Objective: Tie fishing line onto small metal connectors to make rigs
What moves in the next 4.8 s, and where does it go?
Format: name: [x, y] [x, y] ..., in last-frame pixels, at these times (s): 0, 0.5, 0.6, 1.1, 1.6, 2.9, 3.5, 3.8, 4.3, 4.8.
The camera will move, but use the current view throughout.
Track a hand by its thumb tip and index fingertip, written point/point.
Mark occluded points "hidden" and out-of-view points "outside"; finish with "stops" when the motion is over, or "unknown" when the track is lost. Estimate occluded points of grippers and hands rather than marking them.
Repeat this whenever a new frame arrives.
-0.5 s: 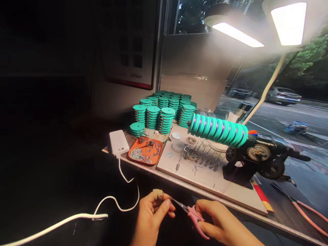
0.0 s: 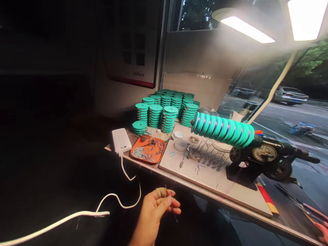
pink-handled scissors: [241, 210] [298, 206] stops
thin metal needle: [172, 204] [176, 208] [176, 211] [177, 222] hidden [180, 154] stops
fishing rig with metal connector: [181, 163] [181, 163] [181, 163] [181, 163] [181, 163] [184, 198] [190, 198] [192, 167] [192, 171] [187, 199]
left hand: [174, 195]/[175, 194] [177, 196]/[178, 198] [178, 198]/[180, 202] [180, 204]/[180, 204] [176, 161]/[181, 164] [185, 184]/[188, 201] [192, 192]/[196, 200] [192, 156]/[197, 163] [194, 160]/[196, 170] [189, 175]/[192, 187]

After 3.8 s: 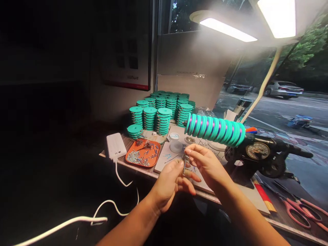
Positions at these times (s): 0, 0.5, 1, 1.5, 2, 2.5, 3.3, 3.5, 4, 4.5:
fishing rig with metal connector: [183, 172] [184, 176] [179, 206] [177, 204] [177, 204] [184, 166] [184, 164] [183, 174] [178, 201] [179, 203]
left hand: [184, 160]/[190, 167] [187, 164]/[188, 175] [182, 180]/[185, 192] [178, 182]/[185, 194] [179, 188]/[184, 198] [186, 163]/[185, 153] [190, 157]/[190, 162] [188, 161]/[189, 168] [186, 170]/[186, 177] [185, 173]/[186, 180]
right hand: [186, 150]/[188, 155] [186, 151]/[187, 155] [185, 151]/[188, 155] [184, 151]/[187, 155] [184, 150]/[187, 155] [184, 150]/[187, 154] [184, 145]/[185, 148] stops

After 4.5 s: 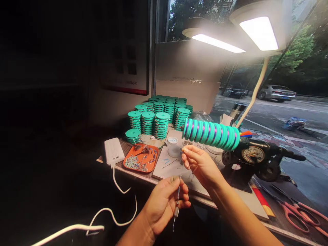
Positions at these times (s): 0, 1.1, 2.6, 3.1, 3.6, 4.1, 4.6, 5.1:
fishing rig with metal connector: [177, 210] [178, 177] [174, 188] [172, 169] [171, 183] stops
fishing rig with metal connector: hidden hidden hidden hidden [189, 195] [182, 222] [190, 185] [189, 187]
left hand: [183, 178]/[184, 186] [183, 159]/[185, 164] [180, 167]/[179, 173] [182, 166]/[183, 159] [192, 182]/[195, 199] [186, 200]/[189, 219] [188, 185]/[197, 190] [190, 176]/[194, 183]
right hand: [183, 149]/[183, 152] [178, 156]/[180, 161] [185, 156]/[183, 161] [193, 152]/[191, 157] [191, 158]/[192, 162] stops

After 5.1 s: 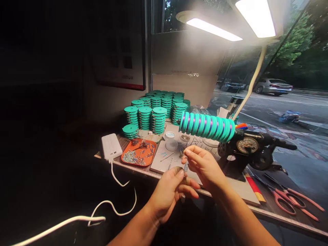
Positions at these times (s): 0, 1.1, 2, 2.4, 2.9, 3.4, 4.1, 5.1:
fishing rig with metal connector: [184, 178] [176, 203] [177, 200] [180, 172] [180, 166] [180, 177] [176, 199] [180, 175]
left hand: [185, 168]/[190, 174] [180, 181]/[185, 194] [179, 187]/[182, 198] [186, 161]/[186, 157] [186, 154]/[189, 161] [184, 164]/[185, 168] [183, 170]/[182, 176] [183, 157]/[187, 159]
right hand: [185, 151]/[187, 155] [182, 151]/[185, 157] [182, 150]/[185, 156] [182, 150]/[184, 155] [183, 149]/[184, 153] [182, 147]/[182, 150] [184, 146]/[183, 148] [182, 149]/[184, 153]

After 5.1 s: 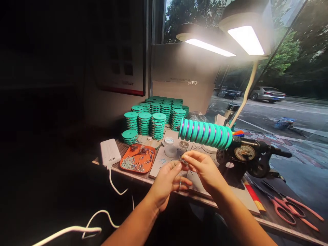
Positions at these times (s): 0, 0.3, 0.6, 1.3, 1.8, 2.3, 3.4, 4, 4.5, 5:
fishing rig with metal connector: [180, 183] [178, 182] [177, 192] [179, 195] [175, 173] hidden [173, 183] hidden hidden hidden
fishing rig with metal connector: hidden hidden hidden hidden hidden [190, 164] [183, 207] [187, 175] [184, 190] [182, 195]
left hand: [183, 164]/[187, 166] [186, 161]/[188, 168] [184, 170]/[185, 176] [184, 174]/[186, 177] [182, 169]/[177, 161] [194, 168]/[196, 168] [185, 188]/[190, 201] [187, 163]/[194, 169] [192, 163]/[191, 173] [189, 171]/[190, 183]
right hand: [182, 156]/[184, 160] [182, 159]/[183, 164] [181, 160]/[182, 165] [180, 168]/[182, 175] [185, 151]/[186, 151] [192, 155]/[193, 159] [188, 155]/[190, 160] stops

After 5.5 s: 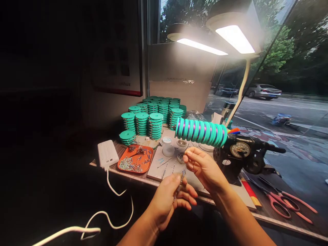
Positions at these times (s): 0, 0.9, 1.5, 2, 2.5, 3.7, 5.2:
fishing rig with metal connector: [177, 191] [185, 166] [183, 166] [182, 175] [180, 186] [180, 190] [178, 181]
left hand: [184, 172]/[187, 183] [192, 155]/[195, 159] [188, 151]/[189, 155] [187, 159]/[188, 164] [186, 163]/[189, 166] [186, 167]/[186, 173] [184, 165]/[185, 168]
right hand: [186, 152]/[187, 155] [186, 152]/[187, 155] [185, 149]/[186, 152] [184, 146]/[184, 148] [185, 147]/[184, 149] [184, 147]/[184, 148] [184, 151]/[185, 155]

